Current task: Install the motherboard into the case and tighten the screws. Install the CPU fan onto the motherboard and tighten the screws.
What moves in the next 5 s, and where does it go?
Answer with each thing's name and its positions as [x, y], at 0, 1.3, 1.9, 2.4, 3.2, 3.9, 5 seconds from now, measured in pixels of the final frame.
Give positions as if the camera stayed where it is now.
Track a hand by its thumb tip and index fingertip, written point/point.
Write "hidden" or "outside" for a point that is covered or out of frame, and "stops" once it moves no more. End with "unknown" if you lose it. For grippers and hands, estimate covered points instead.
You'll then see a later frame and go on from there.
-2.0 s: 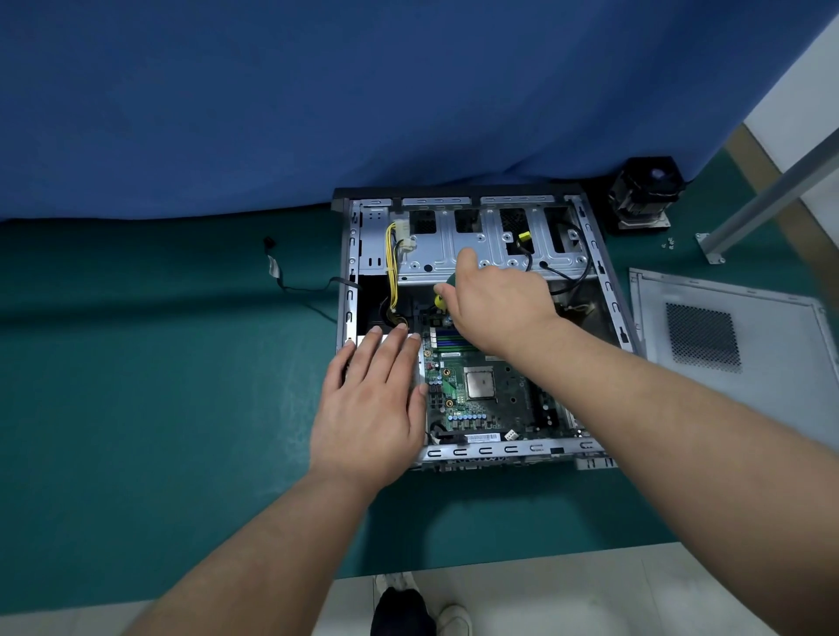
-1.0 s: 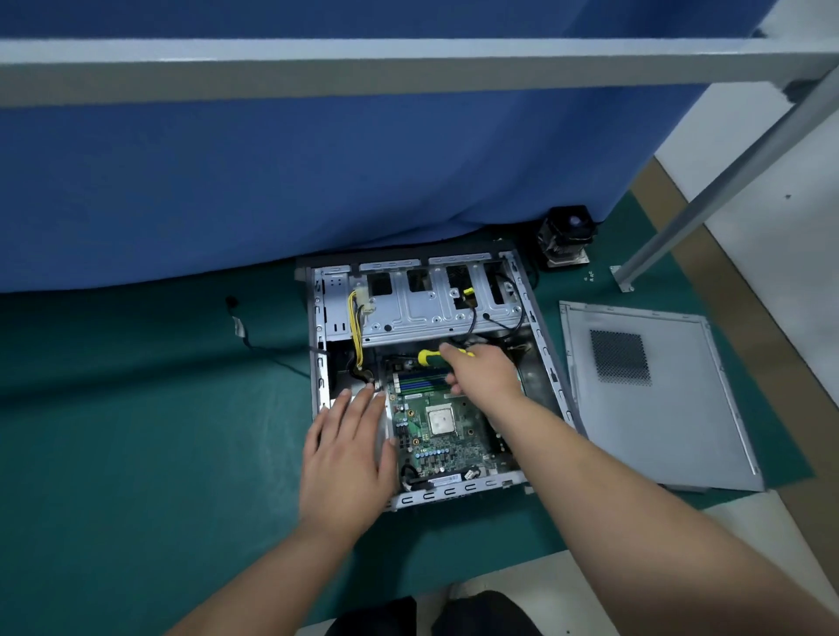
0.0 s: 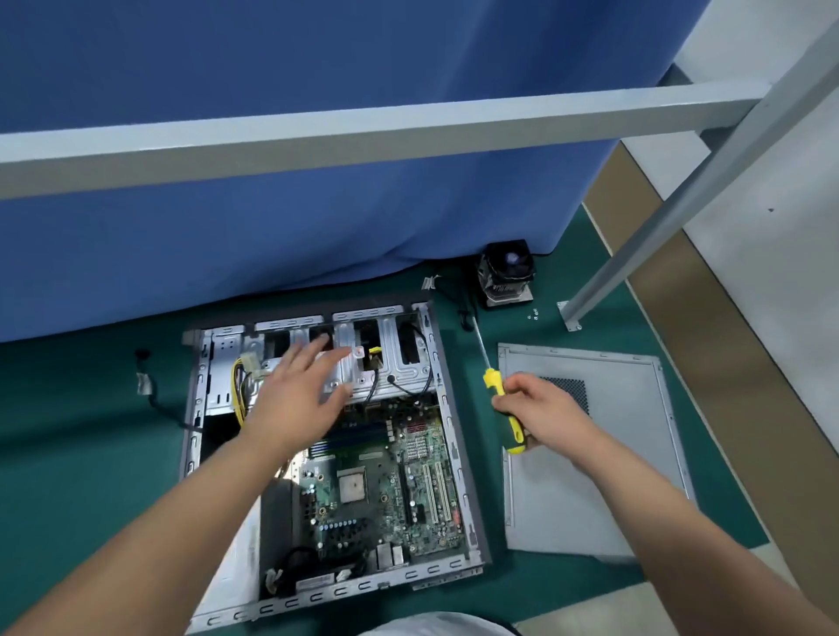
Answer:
yellow-handled screwdriver: [493, 380] [475, 415] stops
thin fan cable with white plug: [343, 574] [343, 574] [338, 578] [366, 555] [368, 516] [361, 519] [356, 520]
left hand: [349, 382]/[346, 347] [328, 422]/[335, 386] [275, 476]/[284, 446] [277, 479]/[288, 449] [369, 518]/[365, 509] [364, 514]/[363, 520] [352, 512]/[357, 517]
right hand: [494, 404]/[500, 408] [481, 421]/[483, 405] [339, 578]/[334, 571] [369, 544]/[369, 550] [365, 498]/[377, 498] [364, 513]/[360, 511] [366, 508]/[363, 508]

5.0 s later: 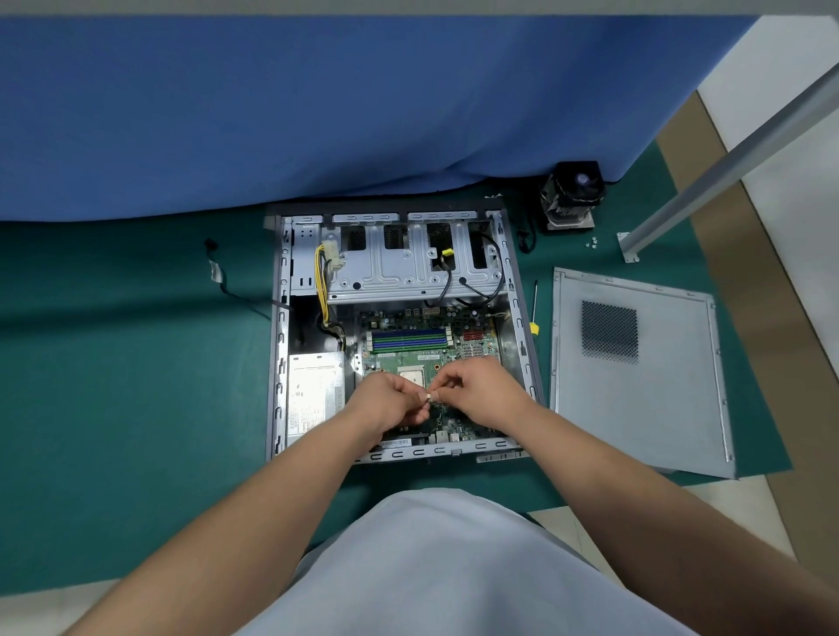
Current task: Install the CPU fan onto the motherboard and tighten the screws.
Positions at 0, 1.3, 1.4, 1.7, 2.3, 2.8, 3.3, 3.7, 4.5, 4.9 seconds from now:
thin fan cable with white plug: [427, 400] [457, 421] [456, 422] [455, 422] [454, 423] [453, 424] [450, 422] [455, 427] stops
thick black cable with orange plug: [502, 282] [502, 282] [502, 282] [502, 282] [502, 282] [502, 282] [502, 282] [502, 282] [487, 258] [498, 261]
left hand: [420, 396]/[426, 400] [361, 341]/[355, 289] [362, 341]/[356, 290] [360, 341]/[355, 290] [359, 341]/[354, 290] stops
right hand: [435, 393]/[431, 392] [466, 405]/[462, 416] [465, 405]/[462, 415] [466, 409]/[461, 417] [468, 406]/[462, 416] [464, 407]/[458, 414] [462, 408]/[458, 412] [483, 302]/[486, 314] [482, 252]/[490, 270] [503, 270]/[498, 269]

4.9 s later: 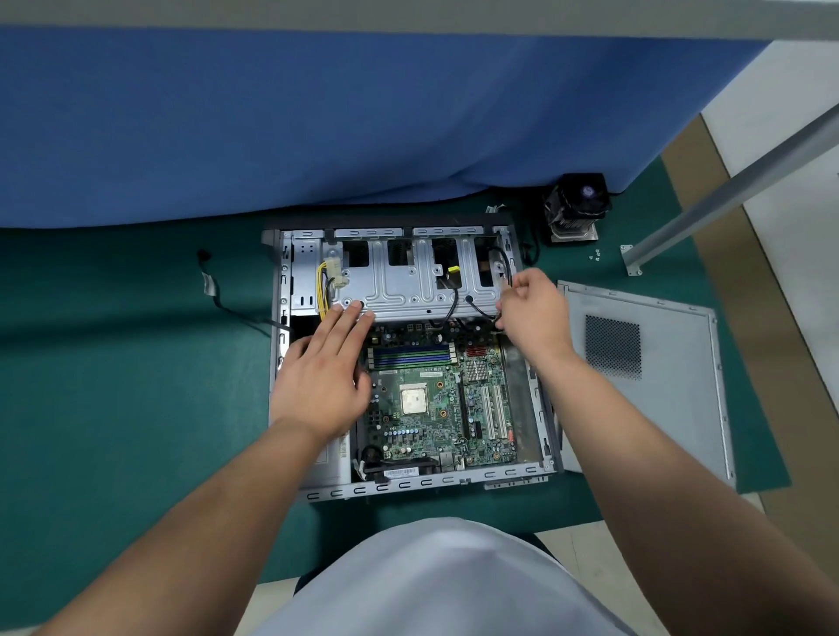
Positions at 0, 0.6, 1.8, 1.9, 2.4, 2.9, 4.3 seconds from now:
thick black cable with orange plug: [506, 279] [508, 297] [452, 391] [448, 403] [447, 368] [427, 394] [427, 400]
left hand: [361, 370]/[363, 312] [363, 369]/[364, 311] [476, 331]/[477, 329] [479, 340]/[478, 338] [493, 413]/[491, 406] [499, 419]/[503, 417] [500, 429]/[506, 419]
right hand: [512, 290]/[507, 288] [513, 300]/[506, 301] [474, 402]/[466, 398] [497, 379]/[487, 371] [448, 296]/[433, 263] [436, 284]/[420, 255] [436, 284]/[421, 253]

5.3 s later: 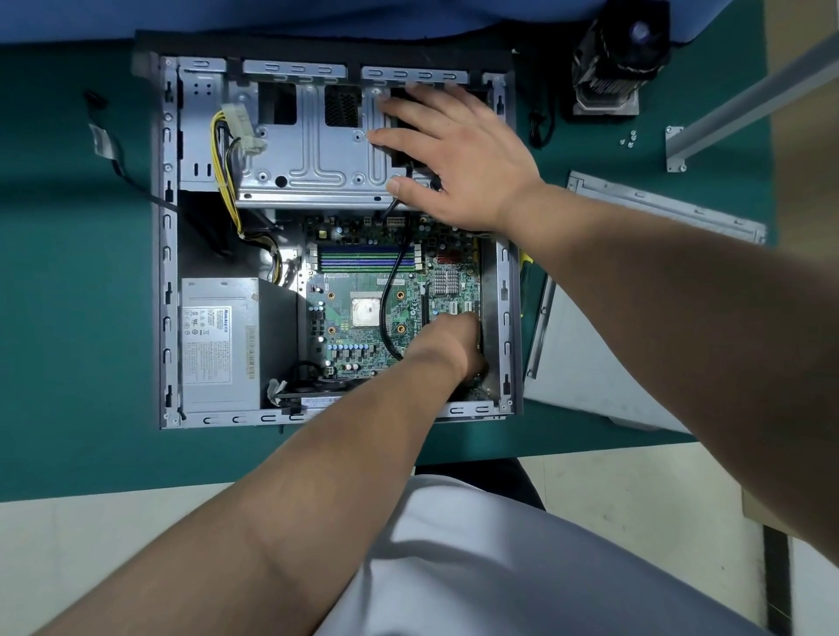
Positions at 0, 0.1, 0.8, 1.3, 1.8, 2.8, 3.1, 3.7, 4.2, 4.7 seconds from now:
thick black cable with orange plug: [384, 324] [384, 324] [383, 324] [388, 321] [400, 311] [429, 296] [429, 296] [430, 298] [429, 305] [429, 310]
left hand: [467, 359]/[471, 342] [463, 357]/[470, 339] [470, 361]/[475, 355] [390, 299]/[377, 275] [395, 291]/[402, 277] [380, 269]/[431, 243] [383, 259]/[431, 243] [374, 269]/[428, 260] [376, 272]/[434, 266] [382, 274]/[430, 263]
right hand: [395, 176]/[381, 129] [394, 176]/[381, 129] [392, 177]/[379, 129] [406, 181]/[410, 141] [398, 344]/[399, 326] [445, 344]/[439, 299] [445, 345]/[435, 309] [450, 359]/[433, 295] [454, 370]/[440, 320] [450, 379]/[442, 340]

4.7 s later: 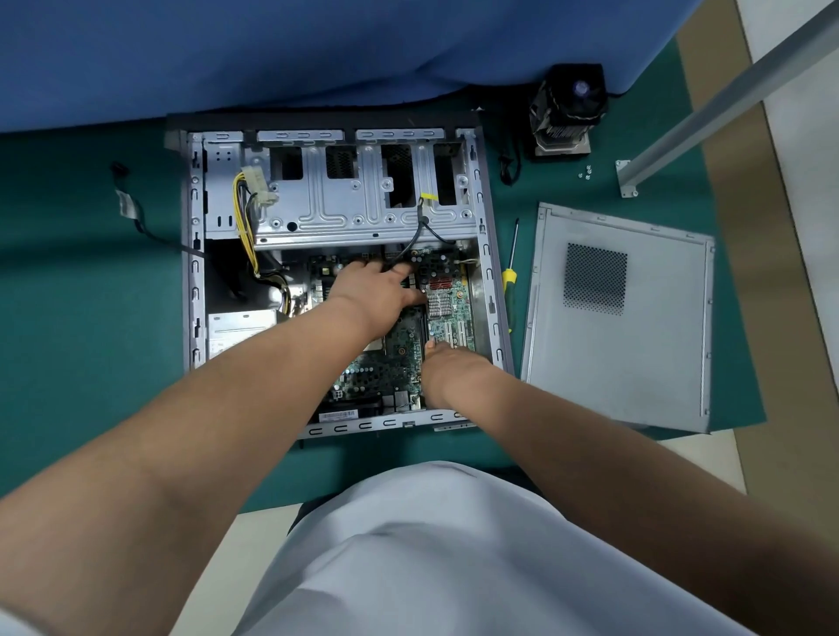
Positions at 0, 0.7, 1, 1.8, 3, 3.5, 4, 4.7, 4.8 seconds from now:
thick black cable with orange plug: [426, 330] [426, 335] [424, 333] [420, 354] stops
thin black cable with green plug: [435, 235] [435, 235] [435, 235] [415, 231] [442, 215] [452, 207] [449, 213] stops
left hand: [382, 301]/[423, 289] [370, 321]/[410, 297] [335, 325]/[365, 305] [292, 298]/[291, 240] [295, 296]/[298, 235] [298, 296]/[302, 233] stops
right hand: [450, 392]/[440, 358] [440, 385]/[438, 376] [444, 380]/[442, 376] [417, 226]/[421, 225] [463, 220]/[453, 215] [445, 205]/[440, 206] [444, 206]/[435, 201] [447, 206]/[438, 198] [440, 209]/[431, 200]

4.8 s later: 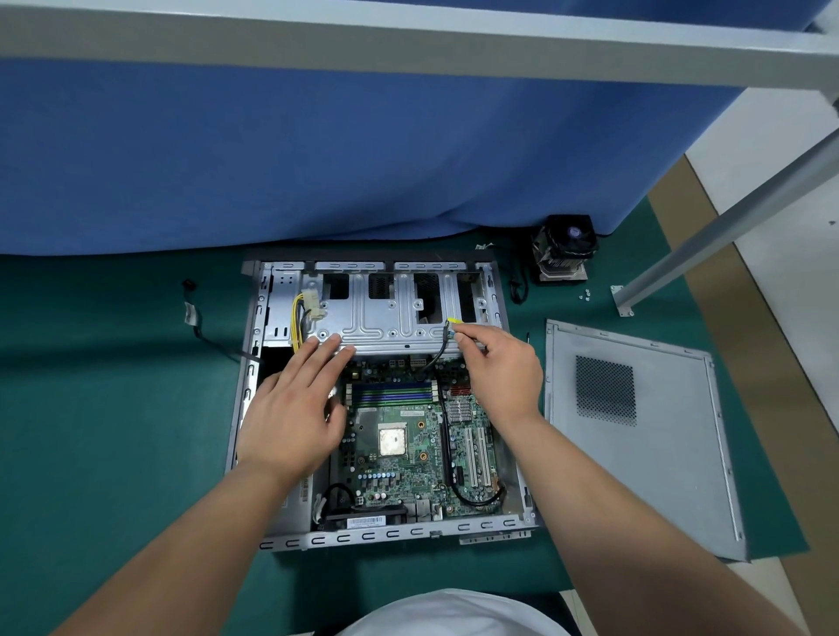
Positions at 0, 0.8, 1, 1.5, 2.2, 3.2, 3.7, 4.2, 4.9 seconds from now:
thin black cable with green plug: [468, 336] [453, 356] [427, 390] [401, 407] [389, 407] [358, 369] [355, 365] stops
left hand: [337, 400]/[346, 345] [345, 392]/[346, 350] [404, 412]/[403, 382] [387, 417]/[387, 403] [338, 415]/[339, 385] [298, 391]/[300, 349] stops
right hand: [464, 331]/[456, 323] [460, 357]/[453, 354] [427, 386]/[421, 387] [400, 409]/[393, 407] [378, 413]/[378, 412] [355, 373]/[349, 370] [347, 369]/[348, 364] [351, 373]/[349, 376] [368, 378]/[346, 364]

